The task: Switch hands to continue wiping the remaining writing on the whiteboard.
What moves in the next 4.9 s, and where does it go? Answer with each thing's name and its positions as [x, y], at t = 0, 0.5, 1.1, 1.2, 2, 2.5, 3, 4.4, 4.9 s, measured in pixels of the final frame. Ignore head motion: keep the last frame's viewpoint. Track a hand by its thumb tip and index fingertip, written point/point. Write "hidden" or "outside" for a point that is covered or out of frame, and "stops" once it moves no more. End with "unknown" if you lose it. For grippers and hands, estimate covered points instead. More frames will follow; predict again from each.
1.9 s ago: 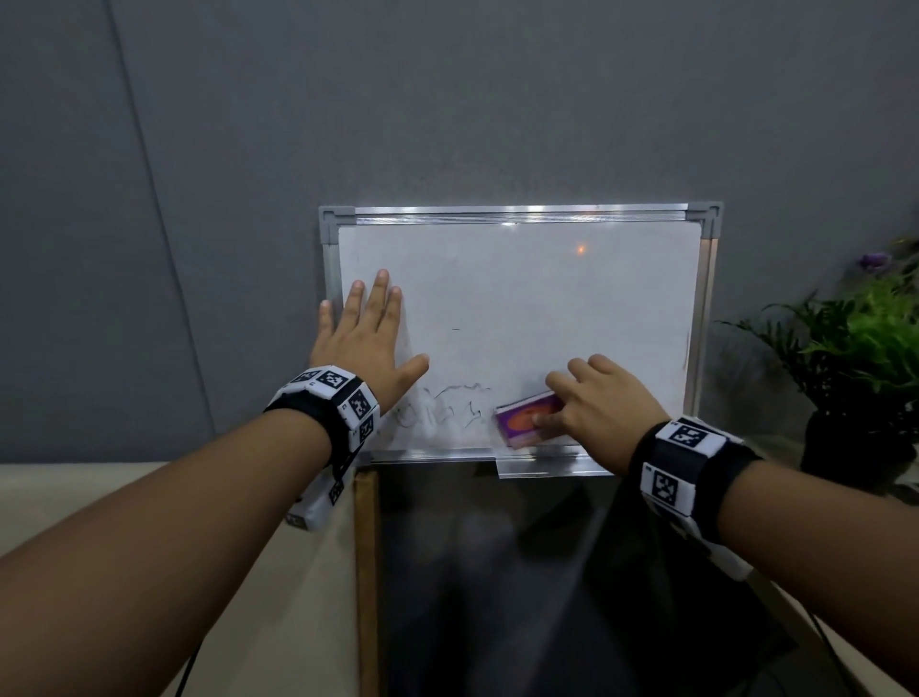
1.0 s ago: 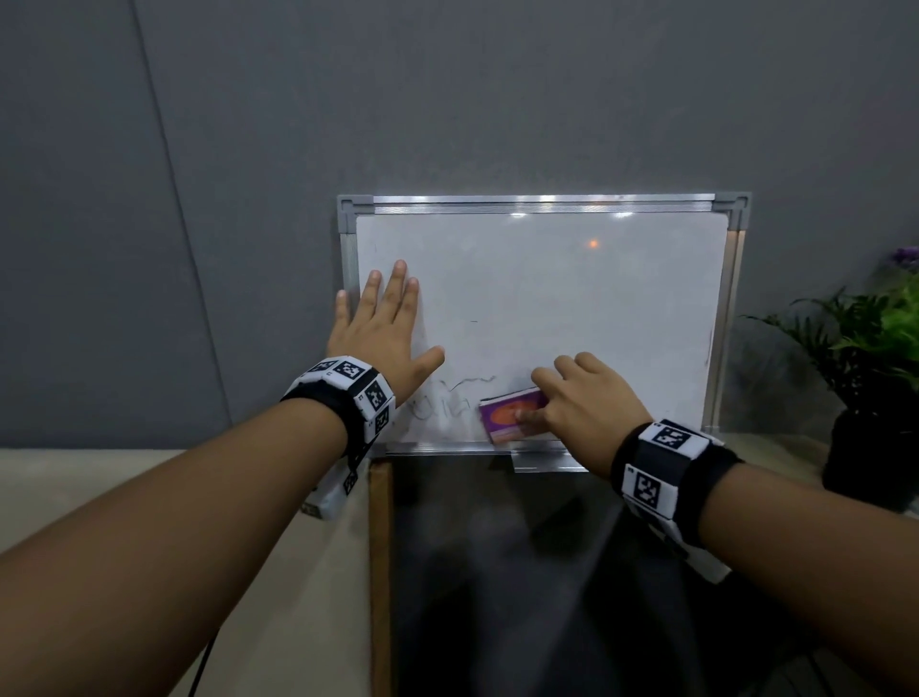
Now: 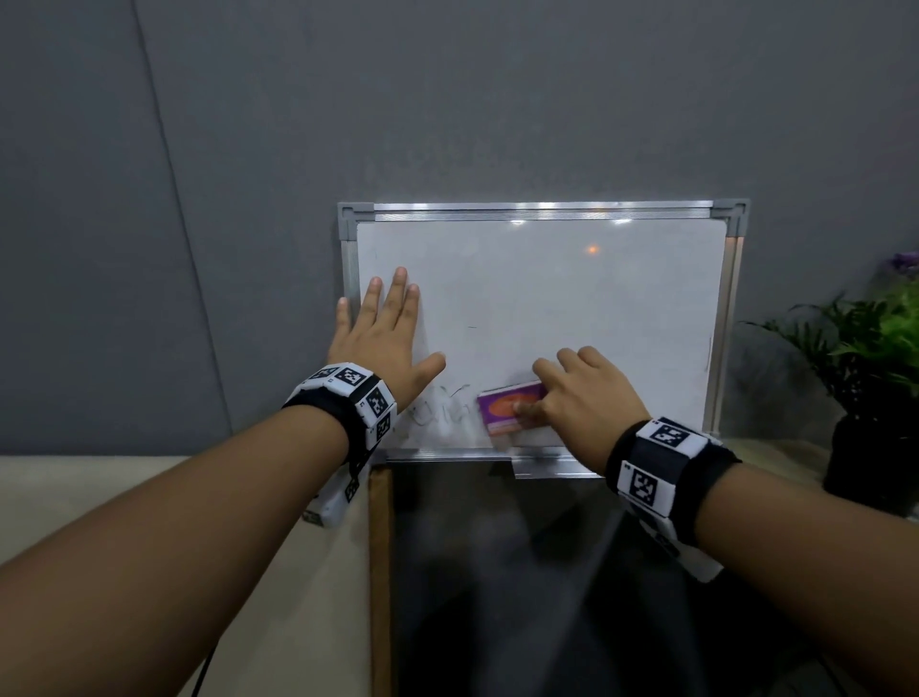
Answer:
purple and orange whiteboard eraser: [515, 407] [503, 395] [482, 390] [478, 418] [487, 347] [454, 382] [426, 398] [405, 393] [408, 392]
left hand: [440, 351]/[414, 283] [427, 347]/[412, 282] [426, 348]/[413, 283] [425, 348]/[413, 283] [424, 348]/[412, 284] [393, 364]/[382, 302] [380, 371]/[369, 311] [365, 375]/[356, 315] [364, 373]/[355, 314]
right hand: [556, 422]/[531, 424] [543, 415]/[514, 412] [516, 412]/[491, 403] [515, 440]/[491, 431] [526, 367]/[492, 349] [488, 414]/[463, 393] [459, 428]/[439, 411] [438, 406]/[411, 394] [440, 405]/[419, 394]

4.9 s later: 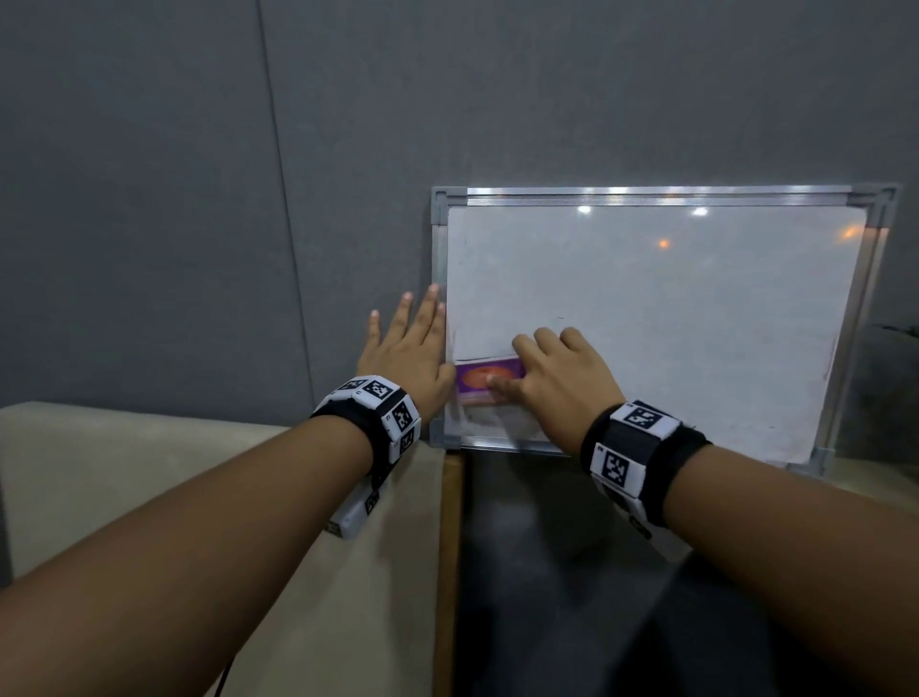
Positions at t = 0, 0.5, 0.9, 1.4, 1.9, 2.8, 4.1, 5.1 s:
purple and orange whiteboard eraser: [491, 381] [504, 406] [490, 414] [514, 414] [541, 412] [556, 403] [626, 386] [658, 396]
left hand: [449, 358]/[442, 300] [447, 363]/[443, 304] [448, 365]/[443, 305] [448, 365]/[443, 307] [451, 366]/[446, 309] [458, 372]/[431, 319] stops
right hand: [524, 395]/[502, 383] [526, 410]/[518, 410] [522, 426]/[516, 423] [538, 419]/[531, 428] [568, 425]/[553, 425] [600, 410]/[567, 406] [666, 401]/[629, 389] [701, 411]/[659, 401]

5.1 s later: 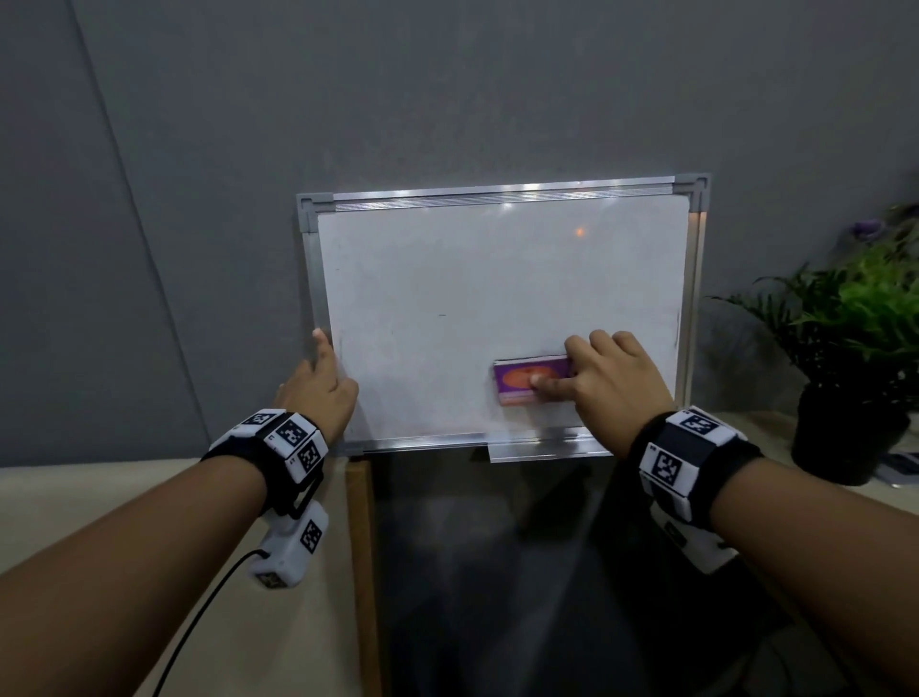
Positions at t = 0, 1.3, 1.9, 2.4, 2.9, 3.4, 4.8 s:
purple and orange whiteboard eraser: [534, 379] [587, 381] [609, 368] [638, 361] [650, 373] [653, 354] [515, 371]
right hand: [571, 388]/[535, 384] [616, 381]/[598, 383] [657, 370]/[630, 376] [684, 367]/[660, 369] [700, 379]/[674, 384] [707, 363]/[669, 364] [562, 389]/[519, 377]

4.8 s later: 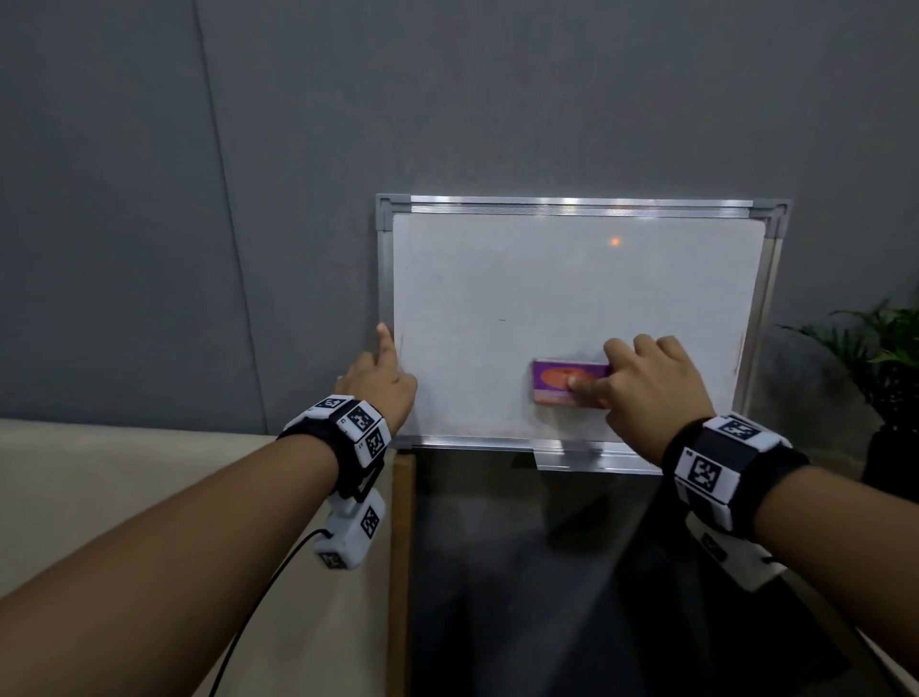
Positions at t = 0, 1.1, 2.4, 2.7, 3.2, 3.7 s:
purple and orange whiteboard eraser: [572, 382] [536, 328] [428, 331] [429, 388] [431, 385] [519, 384]
right hand: [618, 404]/[576, 389] [561, 374]/[547, 330] [463, 366]/[438, 333] [463, 424]/[442, 399] [464, 418]/[441, 394] [564, 414]/[525, 395]

